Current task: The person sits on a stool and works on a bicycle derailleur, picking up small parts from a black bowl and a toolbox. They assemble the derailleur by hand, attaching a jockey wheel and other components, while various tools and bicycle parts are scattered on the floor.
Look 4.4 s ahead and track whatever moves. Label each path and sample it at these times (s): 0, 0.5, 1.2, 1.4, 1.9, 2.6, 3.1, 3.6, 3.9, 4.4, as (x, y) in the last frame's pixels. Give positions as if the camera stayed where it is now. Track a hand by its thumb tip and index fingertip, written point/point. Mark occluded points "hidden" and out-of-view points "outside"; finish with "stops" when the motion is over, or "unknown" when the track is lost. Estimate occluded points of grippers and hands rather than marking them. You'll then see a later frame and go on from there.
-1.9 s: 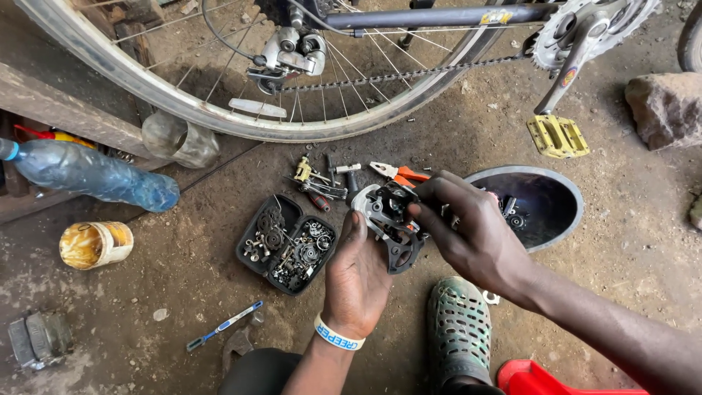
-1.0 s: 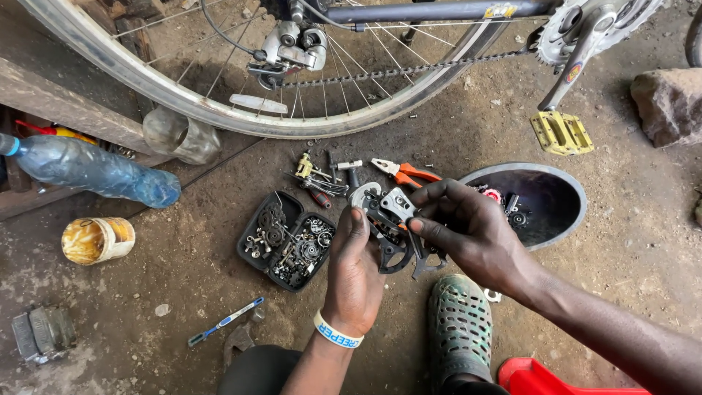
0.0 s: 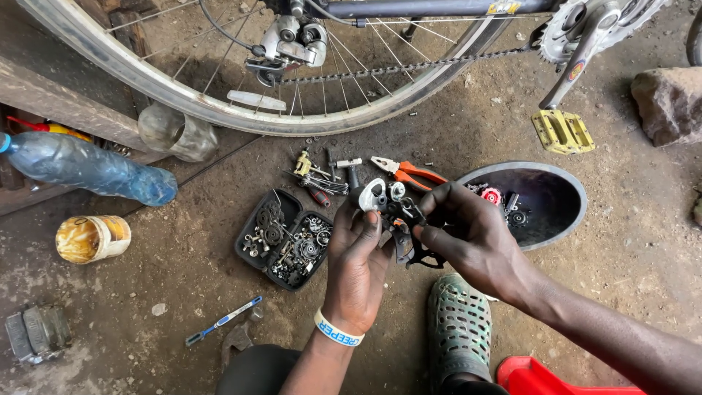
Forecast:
black and silver rear derailleur: (384, 211) (391, 211) (382, 215) (383, 211) (386, 219) (387, 217) (390, 214) (395, 216) stops
bunch of metal derailleur cage plates: (418, 228) (449, 224) (445, 200) (443, 202) (436, 202) (438, 199) (438, 199) (430, 203) (437, 196) (432, 210)
left hand: (378, 218)/(368, 190) (385, 223)/(369, 199) (367, 240)/(363, 207) (370, 232)/(363, 206) (366, 211)/(373, 213) (381, 217)/(382, 220) (392, 220)/(386, 201) (413, 244)/(389, 195) (412, 243)/(390, 204) (412, 243)/(404, 219)
right hand: (415, 232)/(425, 220) (426, 220)/(432, 221) (439, 210)/(439, 188) (438, 211)/(436, 191) (435, 213)/(432, 196) (437, 209)/(435, 195) (435, 213)/(434, 194) (429, 223)/(422, 204) (440, 206)/(432, 206) (425, 217)/(409, 203)

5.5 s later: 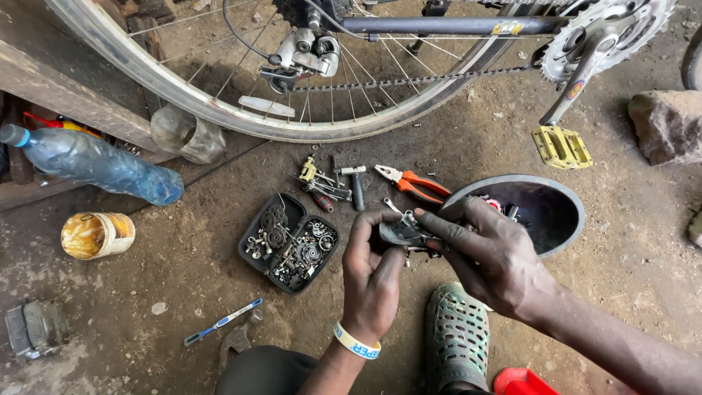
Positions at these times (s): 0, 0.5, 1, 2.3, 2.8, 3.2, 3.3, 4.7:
black and silver rear derailleur: (401, 233) (404, 233) (404, 232) (396, 226) (392, 226) (389, 226) stops
bunch of metal derailleur cage plates: (426, 230) (422, 239) (417, 240) (492, 230) (437, 228) (427, 223) (427, 223) (420, 231)
left hand: (399, 245)/(399, 222) (392, 245)/(391, 234) (382, 241)/(385, 226) (365, 228)/(355, 217) (362, 223)/(350, 216) (360, 221)/(348, 215) (360, 221)/(349, 215) (354, 223)/(343, 213)
right hand: (441, 246)/(420, 216) (438, 262)/(409, 226) (426, 257)/(417, 247) (471, 222)/(460, 212) (443, 253)/(438, 208) (453, 232)/(446, 206) (453, 232)/(447, 208) (439, 244)/(435, 231)

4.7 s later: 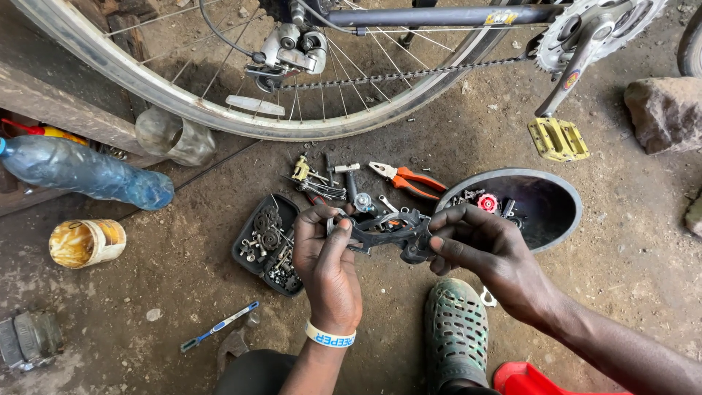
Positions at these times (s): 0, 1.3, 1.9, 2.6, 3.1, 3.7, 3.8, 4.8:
bunch of metal derailleur cage plates: (415, 230) (408, 230) (416, 225) (400, 231) (398, 230) (404, 223) (406, 221) (412, 219)
left hand: (346, 225)/(335, 215) (353, 229)/(350, 214) (355, 224)/(352, 216) (351, 230)/(353, 213) (347, 225)/(354, 213) (340, 223)/(338, 199) (340, 224)/(339, 200) (345, 227)/(330, 200)
right hand: (435, 244)/(430, 230) (425, 252)/(435, 226) (429, 251)/(426, 204) (413, 262)/(428, 219) (411, 263)/(432, 218) (415, 258)/(442, 221) (418, 257)/(446, 221) (428, 253)/(438, 222)

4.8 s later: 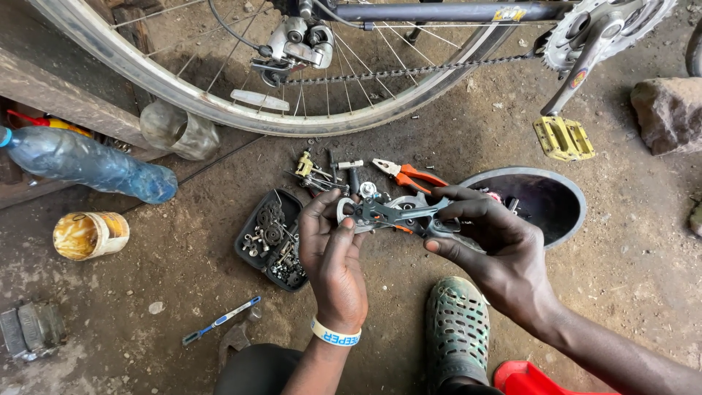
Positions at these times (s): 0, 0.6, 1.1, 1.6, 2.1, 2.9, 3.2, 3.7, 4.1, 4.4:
black and silver rear derailleur: (380, 212) (387, 219) (397, 221) (406, 226) (408, 231) (403, 228) (402, 228) (392, 222) stops
bunch of metal derailleur cage plates: (417, 215) (445, 212) (434, 219) (424, 225) (419, 232) (415, 234) (416, 232) (411, 218) (410, 218) (415, 221)
left hand: (349, 222)/(335, 195) (357, 227)/(349, 198) (370, 231)/(366, 202) (384, 231)/(385, 203) (392, 232)/(399, 213) (388, 232)/(386, 210) (384, 231)/(377, 210) (365, 225)/(356, 206) (368, 224)/(358, 207) (374, 224)/(364, 207)
right hand: (433, 250)/(443, 218) (445, 240)/(450, 190) (439, 216)/(435, 220) (432, 228)/(424, 209) (422, 233)/(424, 222) (415, 249)/(411, 237) (419, 252)/(426, 229) (426, 265)/(438, 219) (429, 256)/(435, 221) (431, 243)/(439, 238)

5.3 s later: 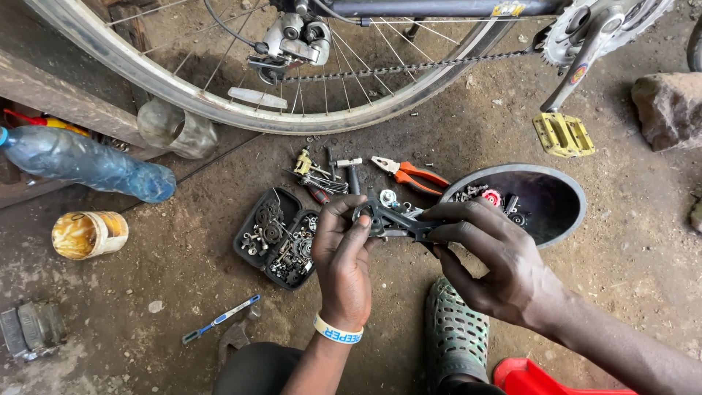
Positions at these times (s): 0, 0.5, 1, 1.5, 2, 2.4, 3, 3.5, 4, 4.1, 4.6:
black and silver rear derailleur: (386, 217) (391, 219) (398, 215) (402, 213) (405, 226) (406, 228) (398, 256) (411, 267) (406, 254) (406, 256) (415, 258)
bunch of metal derailleur cage plates: (408, 224) (413, 223) (420, 221) (427, 214) (436, 203) (431, 196) (422, 210) (431, 215) (430, 205) (434, 195) (446, 193)
left hand: (366, 222)/(361, 204) (370, 220)/(365, 204) (384, 224)/(374, 195) (409, 237)/(381, 194) (409, 232)/(384, 196) (418, 248)/(393, 189) (361, 212)/(417, 231) (402, 232)/(413, 270) (394, 228)/(398, 251) (395, 229)/(394, 257) (397, 229)/(399, 258)
right hand: (438, 248)/(425, 239) (418, 251)/(424, 212) (417, 245)/(420, 211) (426, 236)/(449, 227) (435, 221)/(449, 224) (440, 217)/(442, 222) (412, 244)/(410, 211) (397, 241)/(415, 219) (398, 217)/(412, 200) (398, 218)/(419, 186) (406, 211)/(429, 172)

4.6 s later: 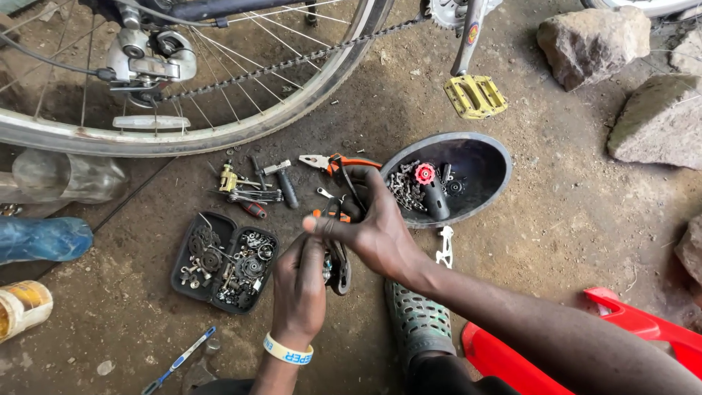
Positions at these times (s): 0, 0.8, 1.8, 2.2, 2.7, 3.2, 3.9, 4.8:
black and silver rear derailleur: (337, 264) (327, 266) (298, 247) (294, 247) (293, 251) (301, 255) (297, 256) (294, 259)
bunch of metal derailleur cage plates: (351, 191) (338, 177) (345, 213) (322, 212) (307, 230) (296, 229) (289, 227) (280, 230)
left hand: (312, 239)/(322, 268) (299, 249)/(311, 280) (272, 227)/(316, 237) (271, 234)/(310, 226) (240, 235)/(275, 198) (259, 236)/(286, 203) (248, 235)/(283, 201) (239, 236)/(278, 200)
right hand: (310, 221)/(333, 171) (295, 223)/(329, 164) (353, 203)/(338, 188) (332, 230)/(330, 193) (322, 259)/(322, 217) (315, 261)/(323, 233) (312, 260)/(312, 241) (301, 261)/(314, 248)

